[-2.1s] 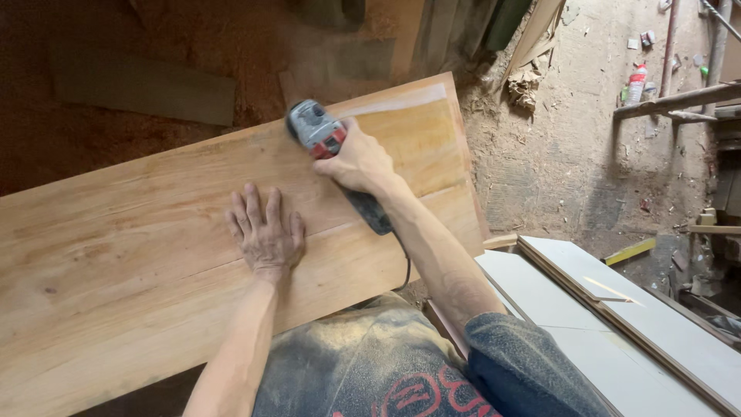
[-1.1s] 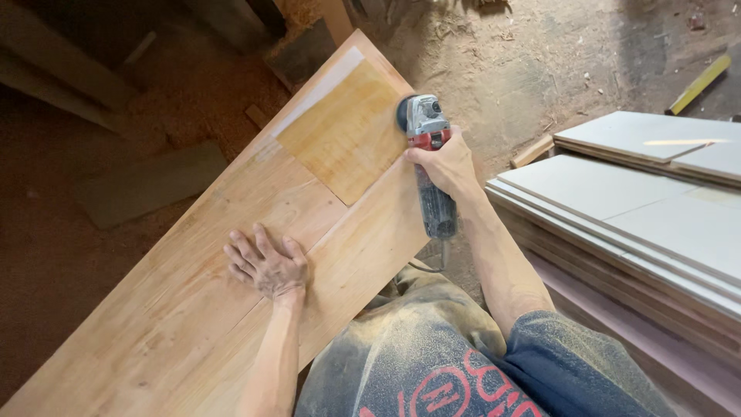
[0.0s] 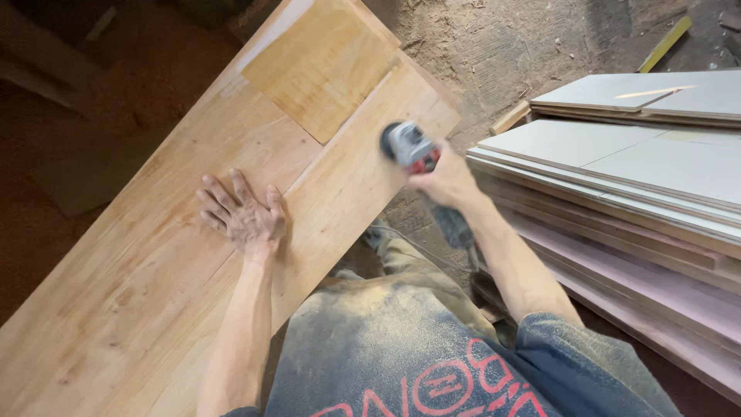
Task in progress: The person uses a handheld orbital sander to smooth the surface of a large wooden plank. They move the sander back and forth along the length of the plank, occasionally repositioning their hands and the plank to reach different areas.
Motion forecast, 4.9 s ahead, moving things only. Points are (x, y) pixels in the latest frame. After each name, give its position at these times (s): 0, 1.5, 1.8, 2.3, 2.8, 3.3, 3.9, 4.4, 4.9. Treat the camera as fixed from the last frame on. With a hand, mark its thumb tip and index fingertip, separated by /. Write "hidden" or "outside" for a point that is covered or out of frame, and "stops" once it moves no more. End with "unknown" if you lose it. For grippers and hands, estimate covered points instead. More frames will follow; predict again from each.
grey and red corded sander: (428, 176) (380, 244) (306, 295) (315, 253) (326, 216) (216, 241) (174, 205) (243, 120) (168, 207)
left hand: (274, 192)/(232, 170) (225, 290)/(186, 277) (222, 288)/(185, 274) (223, 289)/(187, 273) (224, 290)/(189, 273) (204, 290)/(161, 283) (175, 294)/(128, 298) stops
right hand: (410, 185)/(428, 150) (355, 252)/(372, 216) (300, 311)/(304, 262) (297, 267)/(311, 225) (306, 229)/(319, 187) (195, 260)/(203, 207) (140, 218)/(158, 174) (213, 122)/(219, 107) (139, 224)/(154, 175)

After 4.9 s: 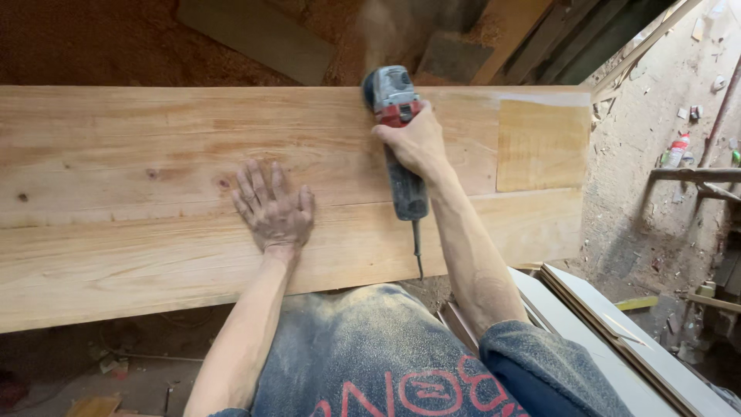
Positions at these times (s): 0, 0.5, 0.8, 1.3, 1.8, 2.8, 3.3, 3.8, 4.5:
grey and red corded sander: (399, 139) (318, 137) (426, 140) (511, 146) (389, 148) (375, 141) (475, 153) (307, 158) (345, 181)
left hand: (306, 191)/(274, 162) (306, 190)/(275, 162) (304, 190)/(273, 161) (303, 189)/(273, 162) (308, 193)/(277, 162) (251, 207)/(213, 168) (256, 209)/(226, 166) (257, 208)/(209, 168) (246, 200)/(205, 166)
right hand: (376, 131)/(410, 109) (293, 135)/(329, 102) (403, 133)/(421, 118) (494, 128)/(506, 115) (367, 134)/(378, 120) (351, 132)/(384, 109) (454, 135)/(464, 124) (280, 153)/(318, 121) (323, 177)/(357, 149)

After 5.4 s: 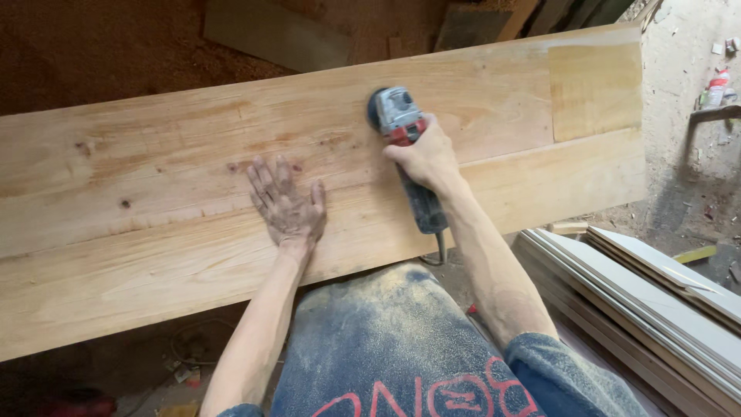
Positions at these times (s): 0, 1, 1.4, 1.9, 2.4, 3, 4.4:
grey and red corded sander: (409, 156) (507, 166) (540, 157) (373, 217) (499, 199) (431, 180) (312, 125)
left hand: (318, 184)/(276, 156) (362, 179)/(330, 135) (361, 176)/(331, 135) (302, 173)/(295, 150) (346, 186)/(322, 148) (330, 179)/(307, 147) (303, 185)/(281, 150)
right hand: (388, 151)/(419, 121) (491, 155)/(518, 134) (523, 145)/(544, 133) (354, 225)/(379, 180) (484, 196)/(505, 173) (415, 182)/(440, 150) (287, 129)/(312, 85)

